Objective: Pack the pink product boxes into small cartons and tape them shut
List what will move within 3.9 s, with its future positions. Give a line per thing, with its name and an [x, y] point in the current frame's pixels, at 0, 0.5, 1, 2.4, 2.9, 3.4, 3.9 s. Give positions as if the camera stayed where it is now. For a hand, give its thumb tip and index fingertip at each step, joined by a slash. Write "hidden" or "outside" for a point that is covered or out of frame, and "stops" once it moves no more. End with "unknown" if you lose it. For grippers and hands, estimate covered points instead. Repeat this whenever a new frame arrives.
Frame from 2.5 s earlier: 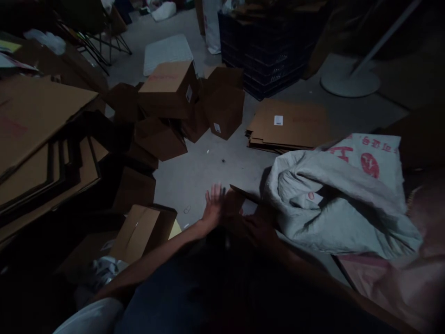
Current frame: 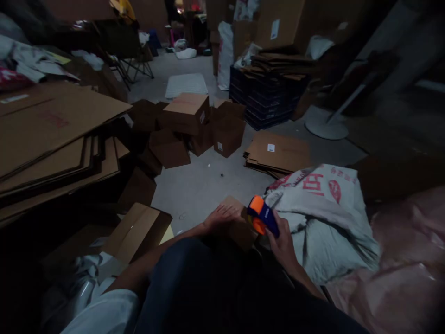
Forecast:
small brown carton: [236, 223] [237, 226] [233, 223] [235, 227] [237, 226] [242, 229] [244, 233]
orange and blue tape dispenser: [261, 217] [257, 224] [250, 234] [241, 229] [240, 229] [273, 258] [278, 259]
left hand: [230, 224]/[239, 213] [231, 228]/[240, 216] [228, 206]/[235, 217] [222, 203]/[217, 211] [225, 209]/[229, 202] [241, 237]/[250, 213] [238, 239]/[250, 217]
right hand: [269, 229]/[274, 211] [262, 239]/[264, 219] [260, 246]/[255, 230] [257, 239]/[240, 219] [262, 246]/[242, 223] [283, 271]/[274, 249] [287, 272]/[281, 260]

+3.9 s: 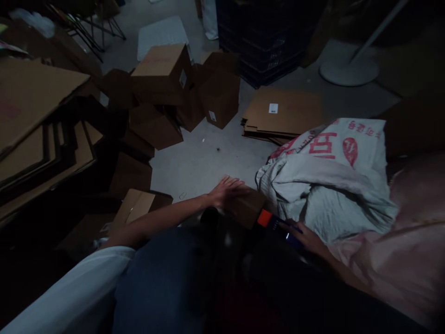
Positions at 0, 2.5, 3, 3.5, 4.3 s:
small brown carton: [242, 208] [233, 202] [234, 199] [155, 176] [149, 174]
small brown carton: [220, 99] [220, 99] [220, 99] [220, 99] [215, 111]
left hand: [236, 214]/[248, 192] [222, 180]/[222, 185] [219, 180]/[221, 189] [154, 168]/[143, 165] [163, 176]/[158, 166]

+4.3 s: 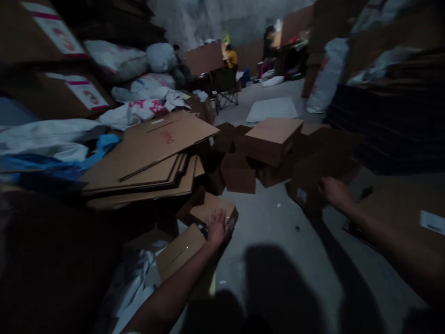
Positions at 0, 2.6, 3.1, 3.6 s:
small brown carton: [314, 183] [292, 292] stops
small bunch of pink and white product boxes: hidden outside outside [296, 293]

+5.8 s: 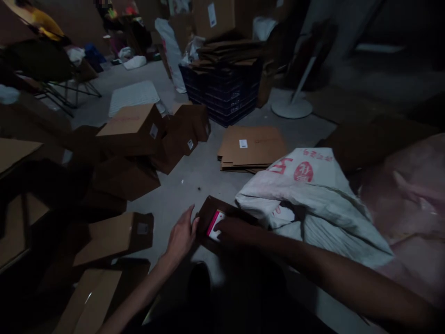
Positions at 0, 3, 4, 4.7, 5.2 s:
white woven sack with red print: [313, 206] [351, 190] [350, 262] outside hidden
small bunch of pink and white product boxes: [216, 225] [226, 231] stops
stack of flat pink and white product boxes: hidden hidden [300, 214] outside hidden
left hand: [196, 216]/[197, 212] [297, 128]/[294, 131] [280, 214]/[279, 201] outside/[290, 332] unknown

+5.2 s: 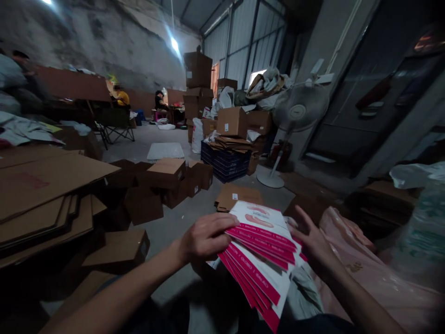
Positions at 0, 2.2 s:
stack of flat pink and white product boxes: [259, 255] outside
left hand: [232, 248]/[230, 247] [220, 330]/[218, 293]
right hand: [288, 230]/[283, 214] outside

